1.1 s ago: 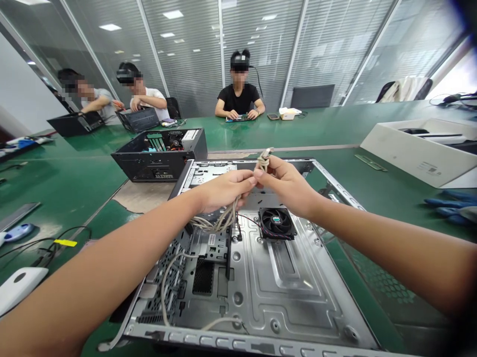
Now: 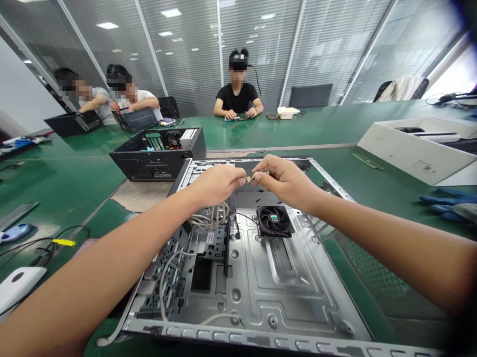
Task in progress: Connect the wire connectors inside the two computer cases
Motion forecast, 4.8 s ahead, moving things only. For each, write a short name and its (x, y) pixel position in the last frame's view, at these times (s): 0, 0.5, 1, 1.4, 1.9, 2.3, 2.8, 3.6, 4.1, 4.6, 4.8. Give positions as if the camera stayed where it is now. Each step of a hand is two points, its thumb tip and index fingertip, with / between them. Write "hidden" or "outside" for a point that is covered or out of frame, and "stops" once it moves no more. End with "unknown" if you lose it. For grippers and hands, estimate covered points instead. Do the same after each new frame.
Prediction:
left hand: (245, 181)/(238, 190) (242, 181)/(236, 190) (240, 169)/(238, 190) (241, 185)/(238, 195) (243, 183)/(237, 197) (245, 185)/(236, 197) (249, 194)/(242, 202) (248, 191)/(233, 199) stops
right hand: (254, 177)/(256, 176) (255, 181)/(256, 180) (254, 182)/(253, 181) (250, 177)/(252, 184) (253, 176)/(252, 182) (248, 185)/(255, 193) (246, 188)/(251, 192) (244, 185)/(253, 196) (249, 181)/(256, 191) (248, 183)/(253, 190) (248, 184)/(257, 192)

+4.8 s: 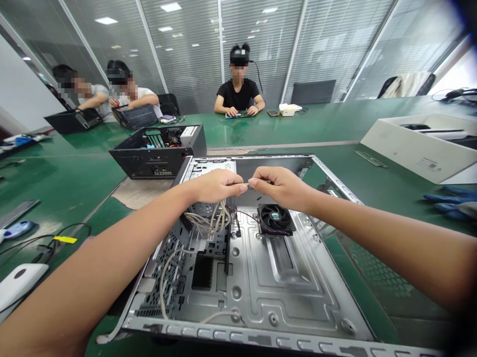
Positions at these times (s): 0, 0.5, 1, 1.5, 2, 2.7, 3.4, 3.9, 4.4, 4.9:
right hand: (249, 181)/(259, 190) (246, 179)/(255, 192) (247, 184)/(253, 195) (246, 184)/(256, 193) (244, 181)/(257, 191) (245, 178)/(259, 191) (248, 184)/(249, 178) (247, 176)/(261, 189) (246, 184)/(257, 194) (249, 184)/(252, 189)

